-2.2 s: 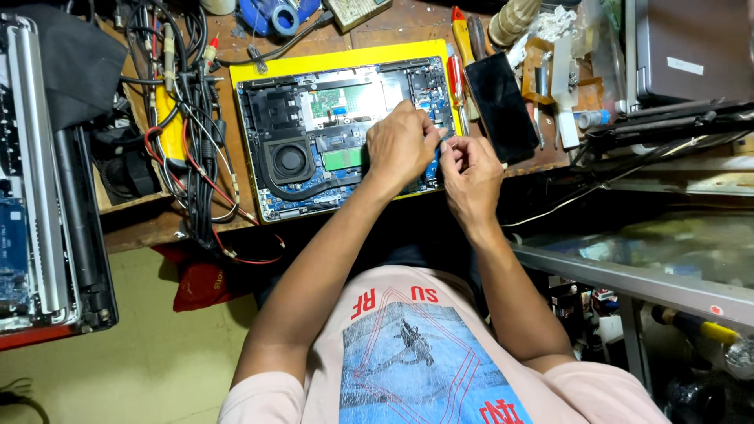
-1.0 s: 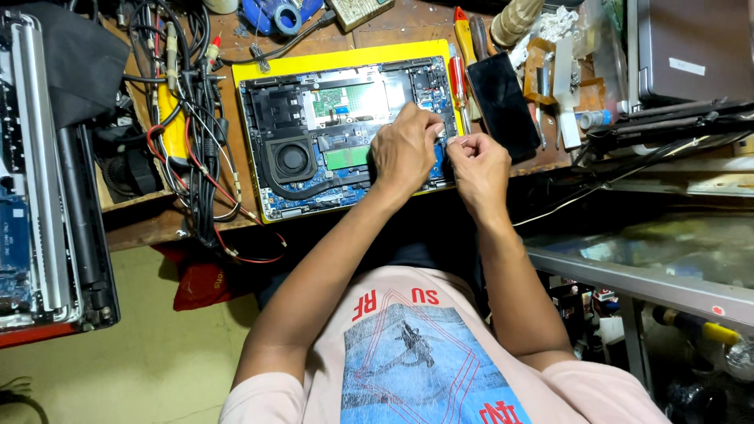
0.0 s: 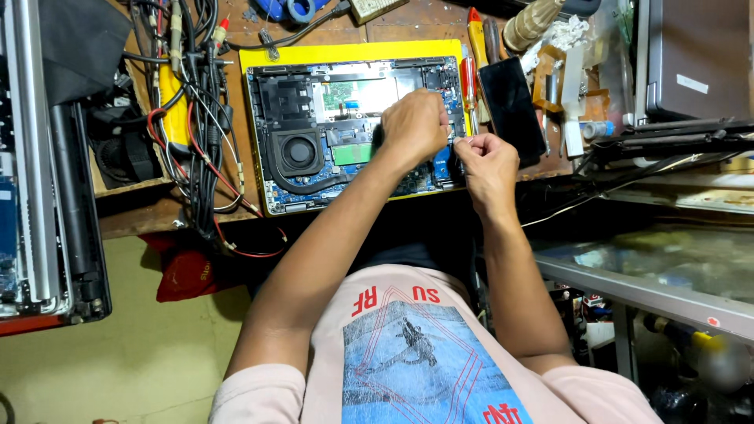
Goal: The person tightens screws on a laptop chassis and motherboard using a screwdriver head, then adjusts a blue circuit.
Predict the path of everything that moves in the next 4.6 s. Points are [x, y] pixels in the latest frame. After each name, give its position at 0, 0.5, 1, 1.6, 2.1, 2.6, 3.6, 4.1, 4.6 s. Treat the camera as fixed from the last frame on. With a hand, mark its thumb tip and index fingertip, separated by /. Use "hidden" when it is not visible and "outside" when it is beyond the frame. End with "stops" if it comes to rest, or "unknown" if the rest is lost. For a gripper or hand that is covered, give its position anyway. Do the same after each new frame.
left hand: [445, 127]/[444, 127] [437, 126]/[441, 125] [437, 125]/[443, 125] [437, 132]/[441, 128] [439, 132]/[440, 125] [438, 124]/[440, 123] [437, 130]/[440, 128] [443, 124]/[443, 126] [445, 144]/[457, 145]

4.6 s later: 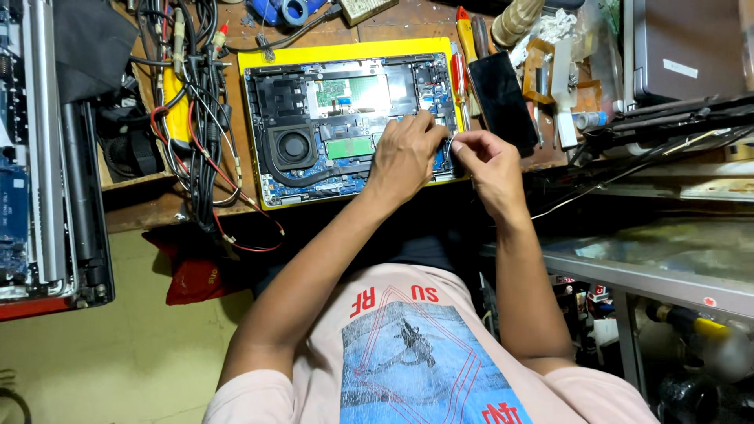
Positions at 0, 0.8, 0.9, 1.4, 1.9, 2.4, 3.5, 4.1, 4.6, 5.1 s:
left hand: [434, 135]/[446, 136] [439, 142]/[441, 140] [441, 159]/[440, 154] [430, 177]/[422, 174] [435, 178]/[428, 173] [429, 169]/[431, 169] [433, 162]/[433, 156] [443, 151]/[440, 142] stops
right hand: [453, 144]/[453, 137] [447, 148]/[450, 139] [448, 147]/[451, 140] [450, 148]/[452, 142] [452, 151]/[455, 142] [454, 149]/[455, 141] [443, 150]/[455, 144] [452, 144]/[455, 141] [532, 125]/[529, 118] [533, 125]/[532, 120]

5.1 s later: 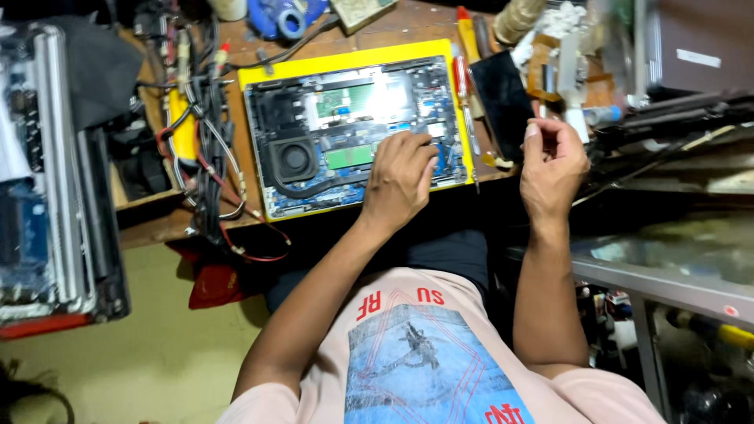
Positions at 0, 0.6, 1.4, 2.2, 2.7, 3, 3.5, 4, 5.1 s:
black smartphone: [501, 104] [507, 106] [494, 60] [482, 62] stops
silver metal tweezers: hidden hidden hidden [525, 147] [482, 140] [504, 132] [485, 150] [515, 156] [482, 164]
left hand: [437, 160]/[436, 154] [440, 158]/[439, 155] [438, 159]/[438, 153] [437, 159]/[435, 155] [431, 141]/[436, 131] [434, 147]/[436, 136] [452, 163]/[450, 154] [440, 149]/[441, 132] [435, 151]/[438, 141]
right hand: [535, 127]/[533, 122] [536, 144]/[543, 139] [535, 97]/[536, 90] [541, 166]/[537, 156] [497, 164]/[485, 143] [510, 146]/[505, 120] [486, 154]/[474, 146] [482, 144]/[480, 136] [461, 155]/[457, 151]

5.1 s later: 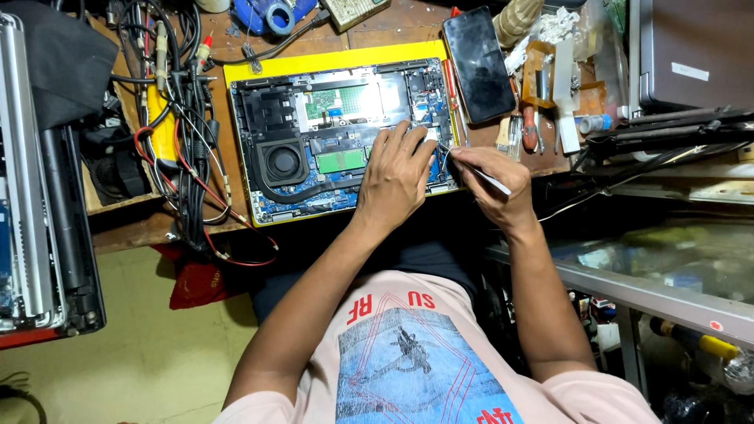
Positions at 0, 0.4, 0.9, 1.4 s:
left hand: [431, 156]/[434, 145] [429, 153]/[432, 141] [429, 148]/[431, 134] [432, 139]/[418, 71]

